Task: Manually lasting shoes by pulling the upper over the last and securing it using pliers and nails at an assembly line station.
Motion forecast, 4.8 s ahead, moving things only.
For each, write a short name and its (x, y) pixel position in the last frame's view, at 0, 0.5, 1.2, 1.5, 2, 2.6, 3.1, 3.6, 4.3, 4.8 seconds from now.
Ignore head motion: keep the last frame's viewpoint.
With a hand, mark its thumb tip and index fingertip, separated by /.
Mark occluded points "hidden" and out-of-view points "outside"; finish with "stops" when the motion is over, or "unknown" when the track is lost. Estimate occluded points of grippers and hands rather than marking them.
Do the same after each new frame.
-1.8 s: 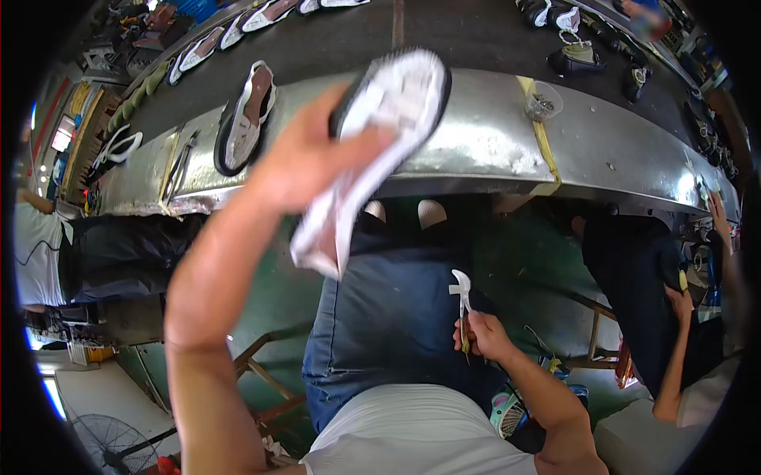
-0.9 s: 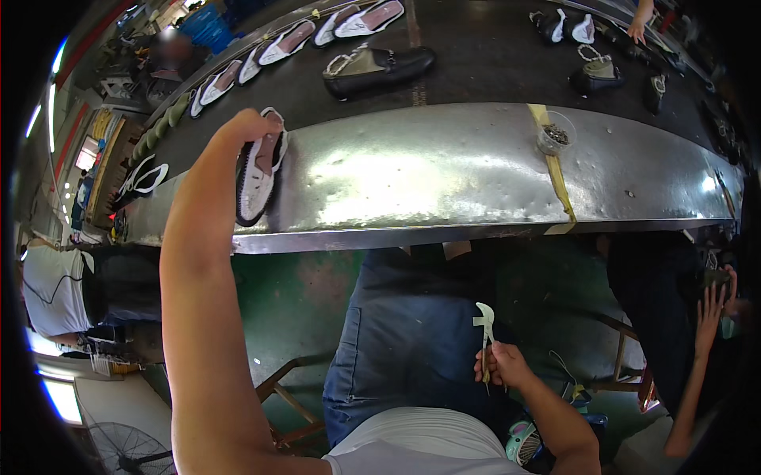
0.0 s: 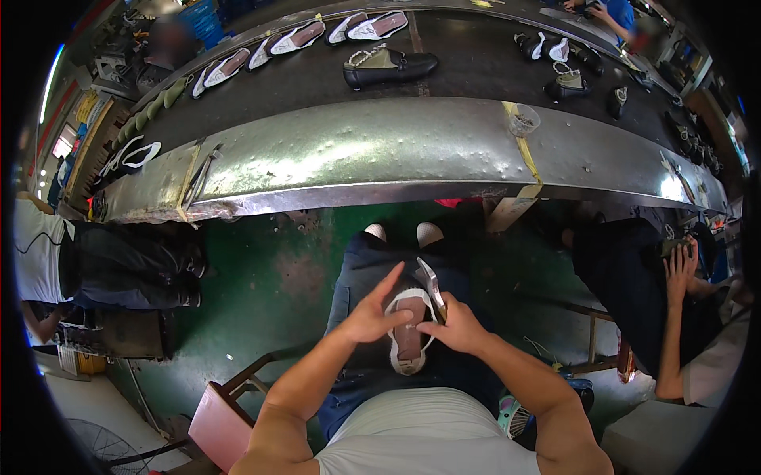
metal lasting pliers: (434, 292) (413, 283) (437, 326) (483, 275) (461, 295) (436, 314) (444, 321) (426, 307) (431, 329) (489, 323)
left hand: (405, 312)/(400, 266) (415, 302)/(419, 273) (404, 299)/(408, 275) (406, 302)/(408, 277) (406, 302)/(408, 278) (404, 298)/(405, 275) (401, 295)/(402, 273) (396, 290)/(396, 269) (402, 300)/(396, 274) (416, 368)/(393, 321)
right hand: (422, 327)/(436, 303) (437, 292)/(433, 275) (437, 343)/(432, 339) (478, 300)/(472, 297) (472, 307)/(462, 304) (437, 344)/(437, 337) (445, 342)/(440, 339) (424, 321)/(429, 320) (446, 347)/(448, 339) (476, 347)/(478, 334)

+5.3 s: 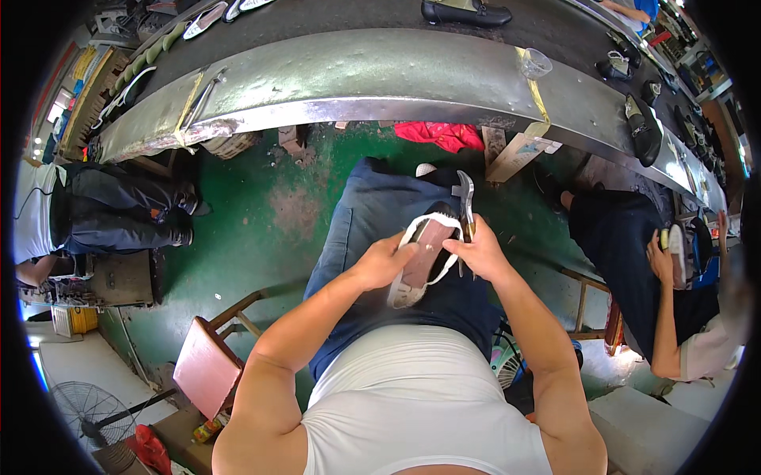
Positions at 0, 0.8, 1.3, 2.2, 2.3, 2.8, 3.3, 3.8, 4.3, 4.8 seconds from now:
black loafer on a green last: (424, 255) (436, 257) (435, 257) (436, 251) (434, 249) (436, 248) (431, 254) (417, 226) (419, 257) (419, 256)
metal lasting pliers: (466, 214) (450, 274) (439, 279) (456, 264) (462, 262) (453, 244) (431, 270) (485, 266) (461, 263) (451, 265)
left hand: (414, 251)/(415, 233) (416, 290)/(410, 252) (420, 291)/(406, 251) (421, 261)/(427, 236) (422, 264)/(430, 238) (423, 280)/(431, 249) (411, 281)/(400, 251) (408, 242)/(392, 191) (412, 254)/(410, 224) (406, 241)/(403, 239)
right hand: (442, 246)/(456, 229) (470, 286)/(462, 260) (457, 298)/(454, 283) (468, 287)/(471, 269) (472, 288)/(473, 274) (460, 255)/(469, 257) (440, 287)/(451, 285) (485, 279)/(478, 289) (463, 291)/(464, 284) (458, 288)/(460, 283)

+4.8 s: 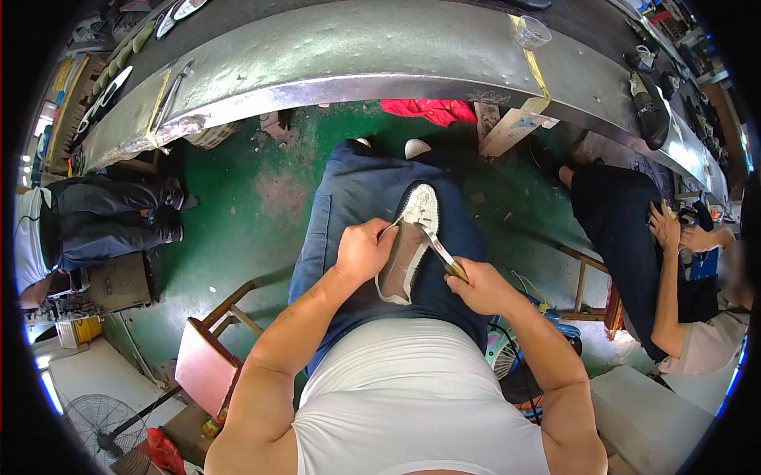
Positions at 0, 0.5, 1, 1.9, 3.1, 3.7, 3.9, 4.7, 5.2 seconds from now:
black loafer on a green last: (407, 243) (406, 244) (410, 242) (410, 241) (417, 235) (333, 157) (336, 16) outside outside
metal lasting pliers: (442, 253) (432, 238) (436, 257) (457, 252) (433, 270) (566, 109) (601, 72) (594, 90) (611, 115)
left hand: (392, 227)/(389, 225) (388, 211)/(396, 211) (412, 216)/(408, 205) (421, 224)/(407, 210) (416, 288)/(385, 231) (320, 124)/(333, 120) (348, 5)/outside outside outside
right hand: (450, 278)/(452, 271) (443, 258)/(453, 260) (439, 270)/(430, 274) (467, 268)/(474, 278) (444, 283)/(456, 284) (560, 129)/(575, 112) (592, 86)/(606, 81) (595, 102)/(609, 99) (608, 127)/(619, 120)

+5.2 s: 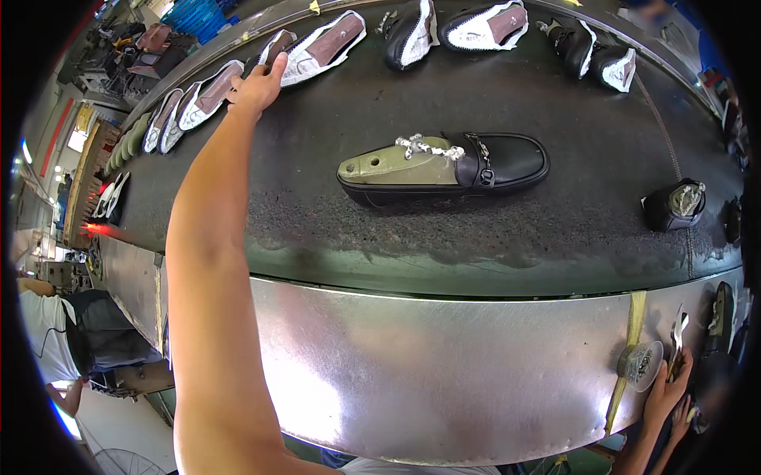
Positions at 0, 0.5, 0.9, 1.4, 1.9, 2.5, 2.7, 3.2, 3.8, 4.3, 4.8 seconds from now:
black loafer with white lining and brown insole: (321, 49) (301, 78) (245, 346) (256, 331) outside outside outside outside outside outside outside
black loafer with white lining and brown insole: (271, 55) (254, 82) (194, 297) (208, 324) stops
metal lasting pliers: (677, 344) (670, 336) (662, 319) (666, 314) (481, 474) (461, 469) outside outside outside outside outside
left hand: (282, 57)/(259, 64) (285, 95)/(256, 118) (216, 369)/(202, 357) (285, 275)/(264, 228) outside/(419, 466) outside/(437, 462) outside/(425, 459) outside/(433, 461) outside/(430, 454) (418, 470)/(416, 450) outside
right hand: (666, 364)/(682, 350) (660, 354)/(677, 339) (655, 341)/(675, 324) (656, 335)/(677, 318) outside outside/(460, 473) outside outside outside outside outside

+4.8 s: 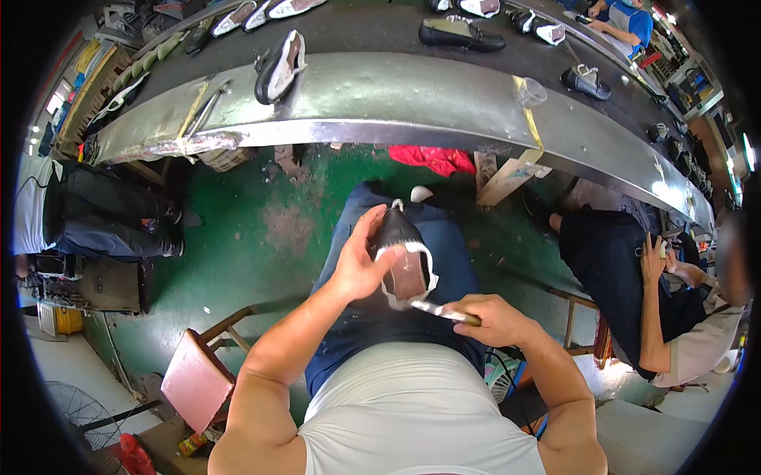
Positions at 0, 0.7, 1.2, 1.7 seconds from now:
black loafer with white lining and brown insole: (404, 258) (419, 286) (422, 253) (420, 270)
metal lasting pliers: (445, 312) (451, 251) (453, 267) (450, 284)
left hand: (402, 257)/(386, 212) (416, 312)/(412, 258) (416, 251)/(406, 236) (395, 286)/(410, 268)
right hand: (456, 318)/(455, 305) (435, 278)/(439, 262) (427, 276)/(440, 261) (437, 295)/(435, 283)

